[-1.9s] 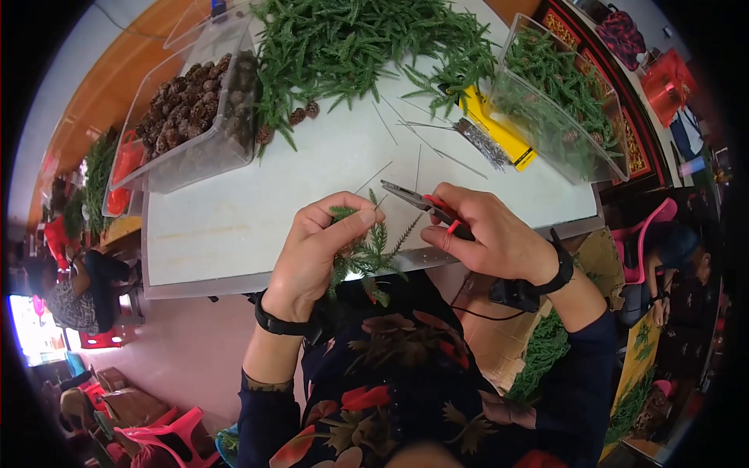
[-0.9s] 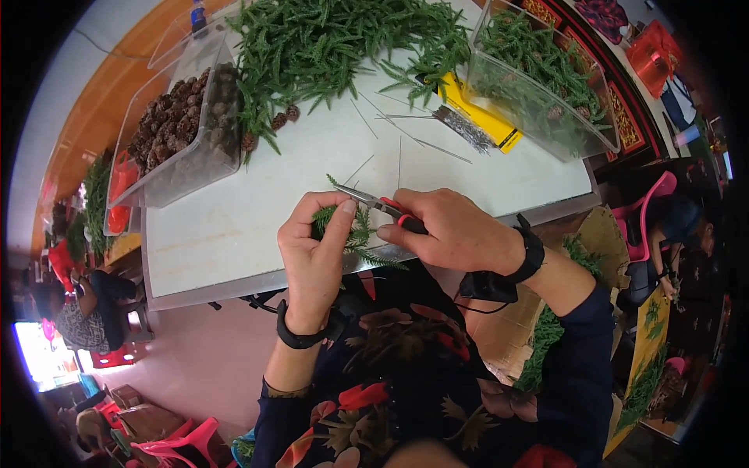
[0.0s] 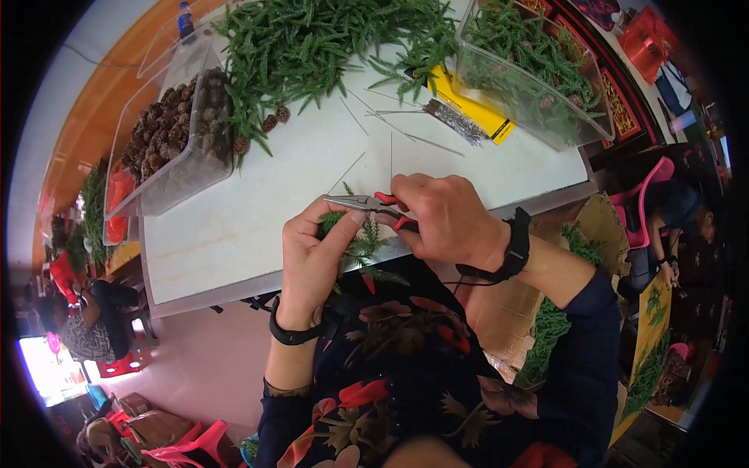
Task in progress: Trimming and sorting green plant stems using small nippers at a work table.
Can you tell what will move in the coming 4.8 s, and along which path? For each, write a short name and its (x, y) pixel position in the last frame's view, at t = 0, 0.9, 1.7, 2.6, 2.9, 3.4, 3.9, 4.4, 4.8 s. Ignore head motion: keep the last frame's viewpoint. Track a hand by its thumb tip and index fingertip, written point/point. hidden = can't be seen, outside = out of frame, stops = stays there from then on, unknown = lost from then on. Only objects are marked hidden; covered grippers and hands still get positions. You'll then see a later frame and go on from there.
red-handled needle-nose pliers: (378, 205) (392, 225) (366, 134) (378, 184) (374, 182) (367, 179) (361, 181) (370, 182) (369, 184)
green sprig with pine cone: (358, 240) (347, 248) (347, 207) (331, 211) (325, 211) (331, 216) (338, 218) (342, 220) (341, 224)
left hand: (358, 215)/(361, 215) (355, 239)/(357, 238) (345, 181)/(350, 181) (322, 182)/(328, 177) (314, 184)/(321, 177) (324, 185)/(332, 179) (335, 185)/(342, 188) stops
right hand: (382, 225)/(400, 208) (408, 237)/(410, 211) (347, 168)/(352, 159) (382, 214)/(404, 194) (376, 212)/(401, 191) (368, 206)/(389, 184) (366, 208)/(384, 186) (371, 180)/(394, 237) (373, 182)/(372, 241)

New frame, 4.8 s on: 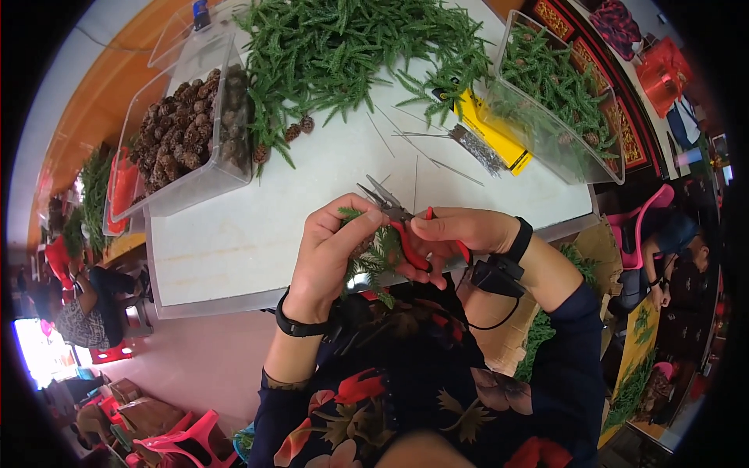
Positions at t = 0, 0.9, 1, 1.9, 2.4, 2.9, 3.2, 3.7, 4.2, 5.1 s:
red-handled needle-nose pliers: (404, 219) (404, 221) (403, 222) (394, 216) (402, 217) (418, 231) (410, 221) (413, 221) (414, 219) (410, 225)
green sprig with pine cone: (373, 253) (373, 257) (372, 257) (376, 252) (382, 249) (388, 257) (387, 254) (389, 253) (386, 257) (390, 261)
left hand: (372, 214)/(380, 218) (376, 217)/(382, 220) (375, 216)/(381, 219) (375, 223)/(380, 225) (385, 224)/(388, 223) (394, 239)/(401, 237) (391, 227)/(397, 229) (391, 227)/(397, 226) (389, 223)/(398, 222) (391, 232)/(402, 228)
right hand: (411, 221)/(400, 270) (402, 238)/(415, 264) (401, 239)/(414, 264) (403, 235)/(422, 219) (414, 239)/(422, 226) (433, 249)/(435, 234) (420, 246)/(430, 234) (417, 253)/(428, 242) (423, 247)/(433, 230) (433, 252)/(433, 234)

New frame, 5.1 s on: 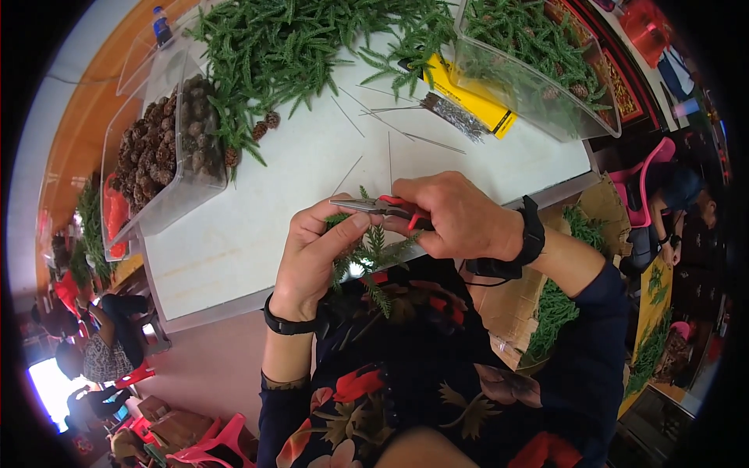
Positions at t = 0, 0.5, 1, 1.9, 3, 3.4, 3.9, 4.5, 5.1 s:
red-handled needle-nose pliers: (385, 207) (388, 208) (386, 205) (385, 201) (388, 202) (386, 202) (387, 214) (388, 210) (399, 184)
green sprig with pine cone: (364, 249) (365, 245) (344, 226) (359, 253) (349, 229) (359, 238) (357, 240) (358, 236) (359, 242)
right hand: (414, 232)/(411, 214) (414, 221)/(415, 197) (388, 242)/(401, 234) (389, 223)/(404, 204) (385, 234)/(401, 232) (390, 231)/(397, 223) (387, 245)/(409, 263) (383, 239)/(392, 234) (407, 189)/(426, 171)

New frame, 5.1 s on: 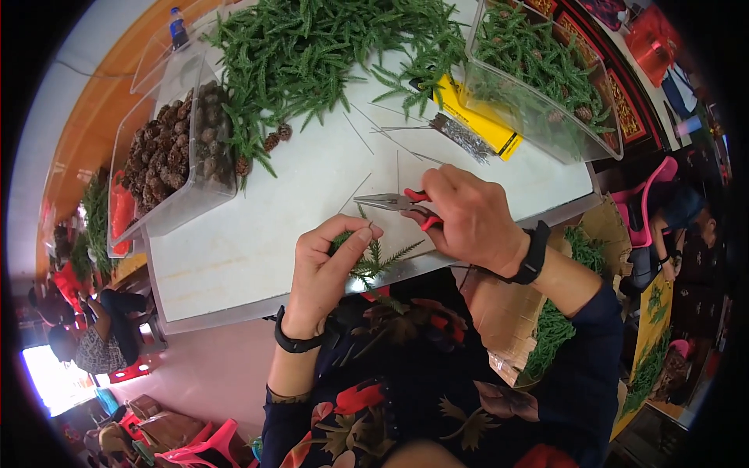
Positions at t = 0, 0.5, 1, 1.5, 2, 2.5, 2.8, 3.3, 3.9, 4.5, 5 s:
red-handled needle-nose pliers: (406, 202) (417, 177) (408, 211) (404, 215) (403, 215) (404, 211) (406, 193) (410, 199) (399, 222) (399, 230) (402, 233)
green sprig with pine cone: (365, 257) (364, 252) (364, 250) (360, 245) (360, 247) (360, 243) (371, 238) (347, 232) (353, 235) (353, 238) (357, 240)
left hand: (366, 232)/(376, 234) (357, 233)/(365, 226) (359, 230)/(365, 222) (356, 229)/(359, 222) (355, 221)/(362, 214) (354, 222)/(359, 213) (365, 216)/(373, 205) (352, 219)/(349, 202) (352, 226)/(351, 215) (349, 228)/(348, 222) (356, 229)/(356, 222)
right hand: (414, 208)/(433, 191) (435, 194)/(442, 176) (426, 236)/(424, 215) (417, 235)/(425, 221) (416, 231)/(427, 214) (416, 230)/(428, 214) (442, 181)/(443, 176) (418, 229)/(430, 211) (411, 256)/(420, 246) (407, 264)/(412, 250) (412, 269)/(421, 253)

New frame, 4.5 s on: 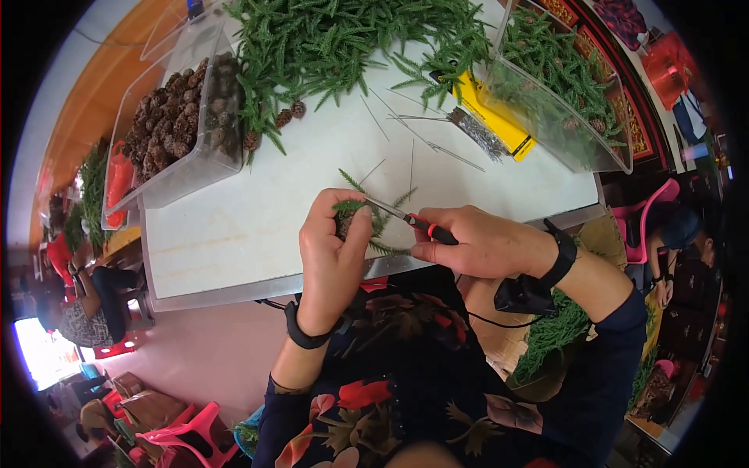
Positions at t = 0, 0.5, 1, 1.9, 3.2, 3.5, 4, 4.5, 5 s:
red-handled needle-nose pliers: (411, 219) (414, 222) (413, 219) (418, 221) (414, 208) (419, 198) (400, 203) (390, 216) (397, 209)
green sprig with pine cone: (363, 222) (367, 225) (370, 227) (382, 252) (378, 230) (366, 211) (358, 212) (350, 221) (342, 221)
left hand: (360, 212)/(358, 206) (368, 213)/(367, 206) (368, 217)/(367, 204) (377, 226)/(392, 197) (380, 215)/(383, 199) (376, 205)/(367, 190) (367, 206)/(350, 194) (361, 219)/(326, 180) (358, 216)/(317, 178)
right hand: (417, 254)/(420, 241) (422, 260)/(431, 245) (424, 248)/(428, 231) (431, 252)/(440, 231) (421, 234)/(431, 215) (415, 226)/(424, 219) (397, 230)/(414, 224) (392, 245)/(401, 230) (393, 239)/(406, 232)

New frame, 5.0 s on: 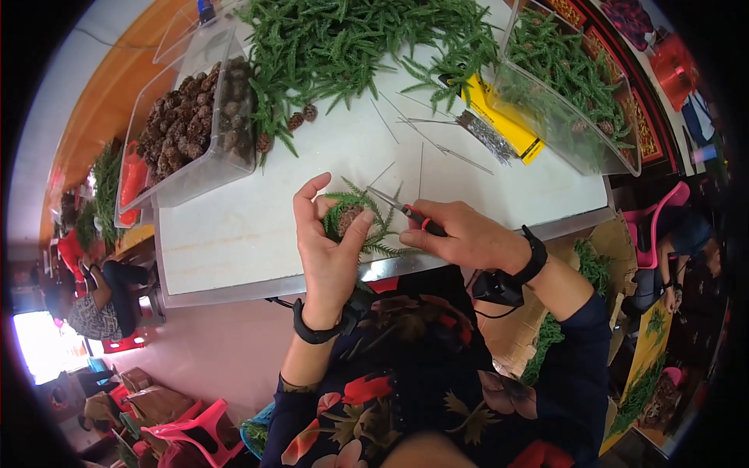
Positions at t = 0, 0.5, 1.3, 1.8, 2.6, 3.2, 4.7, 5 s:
red-handled needle-nose pliers: (407, 211) (401, 219) (474, 210) (640, 134) (428, 128) hidden hidden (444, 119)
green sprig with pine cone: (353, 221) (357, 226) (410, 201) hidden hidden hidden hidden hidden
small brown pine cone: (309, 112) (309, 112) (309, 112) (309, 112) (309, 112) (314, 109) (368, 97) (357, 109)
small brown pine cone: (295, 121) (295, 121) (295, 121) (295, 121) (295, 121) (299, 119) (346, 175) (346, 175)
left hand: (369, 217)/(330, 179) (361, 219)/(351, 203) (377, 240)/(354, 200) (268, 409)/(270, 386) outside (290, 320)/(276, 303) (363, 110)/(365, 96) (338, 110)/(345, 102)
right hand: (402, 239)/(416, 233) (398, 242)/(407, 226) (464, 240)/(472, 228) (637, 148)/(649, 152) (423, 152)/(439, 124) (325, 113)/(351, 104) (376, 118)/(388, 98) (364, 129)/(372, 109)

